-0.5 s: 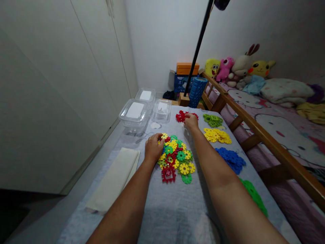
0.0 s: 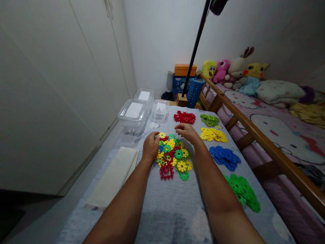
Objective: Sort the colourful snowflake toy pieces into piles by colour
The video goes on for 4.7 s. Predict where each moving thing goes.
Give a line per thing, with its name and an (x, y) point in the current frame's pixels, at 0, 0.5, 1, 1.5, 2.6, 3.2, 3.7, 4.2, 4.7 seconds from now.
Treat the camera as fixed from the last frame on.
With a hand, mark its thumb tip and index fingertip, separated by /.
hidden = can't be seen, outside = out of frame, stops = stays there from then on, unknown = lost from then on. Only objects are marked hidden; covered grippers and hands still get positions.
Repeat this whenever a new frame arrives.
small red connector piece: hidden (167, 138) (187, 126) (182, 123) hidden hidden hidden hidden hidden
red toy stick: hidden hidden (163, 139) (163, 139) (163, 139) (173, 126) hidden hidden hidden
right hand: (176, 131)/(174, 130) (167, 137)/(167, 137) (187, 129)/(186, 127) (183, 126)/(180, 123) (169, 135)/(167, 136) (175, 129)/(176, 129) unknown

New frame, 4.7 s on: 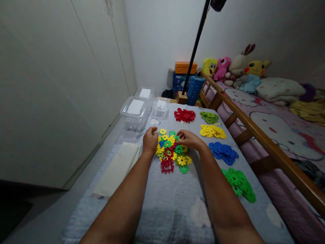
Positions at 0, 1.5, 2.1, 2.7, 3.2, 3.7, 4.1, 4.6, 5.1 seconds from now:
red toothed toy piece: (174, 145) (184, 132) (185, 115) (185, 117) hidden hidden hidden hidden hidden
red square frame piece: (167, 165) (167, 165) (167, 165) (167, 165) (167, 165) (169, 161) (172, 152) (176, 149) (186, 128)
right hand: (176, 144)/(176, 138) (187, 136)/(188, 133) (183, 118)/(187, 114) (183, 121)/(186, 116) (166, 156)/(168, 139) (165, 167)/(164, 155) (168, 158)/(167, 147) (173, 152)/(173, 143) (182, 130)/(184, 126)

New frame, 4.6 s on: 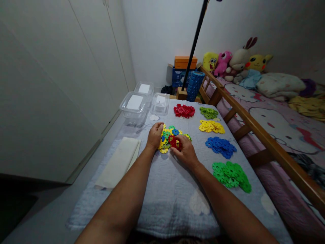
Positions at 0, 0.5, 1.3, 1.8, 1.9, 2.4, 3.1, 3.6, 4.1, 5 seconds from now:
red square frame piece: (176, 144) (185, 123) (184, 121) (187, 113) (186, 113) (186, 113) hidden hidden hidden hidden
blue snowflake disc: (176, 132) (176, 132) (176, 132) (176, 132) (176, 132) (176, 132) (175, 131) (196, 130) (233, 142) (211, 143)
right hand: (172, 147)/(173, 138) (181, 125)/(184, 121) (185, 126)/(186, 120) (188, 113)/(189, 112) (188, 113)/(189, 111) (188, 116)/(187, 114) (175, 135)/(174, 130) (197, 130)/(198, 130) (231, 142)/(231, 141) (211, 142)/(209, 140)

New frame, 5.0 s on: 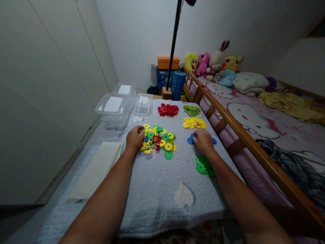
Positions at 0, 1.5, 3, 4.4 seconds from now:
small red square piece: (157, 140) (170, 113) hidden hidden
red toy stick: hidden (159, 139) (159, 138) (169, 117)
right hand: (194, 137)/(192, 136) (168, 114)/(171, 115) (160, 140)/(160, 137) (170, 120)/(170, 118)

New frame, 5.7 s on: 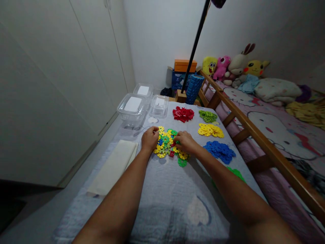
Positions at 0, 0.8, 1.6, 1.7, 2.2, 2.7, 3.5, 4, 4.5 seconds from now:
red toy stick: (174, 144) (182, 126) (185, 121) hidden hidden hidden hidden hidden hidden
small red cube connector: (172, 155) (172, 155) (172, 155) (172, 155) (172, 155) (174, 148) (191, 120) stops
right hand: (175, 145)/(173, 144) (186, 129)/(184, 129) (187, 123)/(186, 121) (187, 124)/(185, 122) (174, 149)/(174, 147) (175, 151)/(173, 150) (190, 123)/(190, 121) stops

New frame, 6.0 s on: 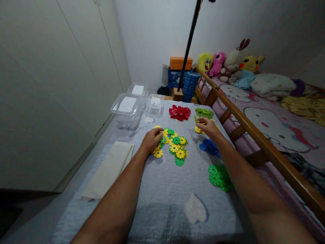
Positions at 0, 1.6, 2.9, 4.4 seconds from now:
lime green ring piece: hidden hidden (172, 151) (189, 132)
left hand: (162, 135)/(164, 131) (158, 133)/(160, 131) (149, 124)/(156, 125) (163, 135)/(163, 131)

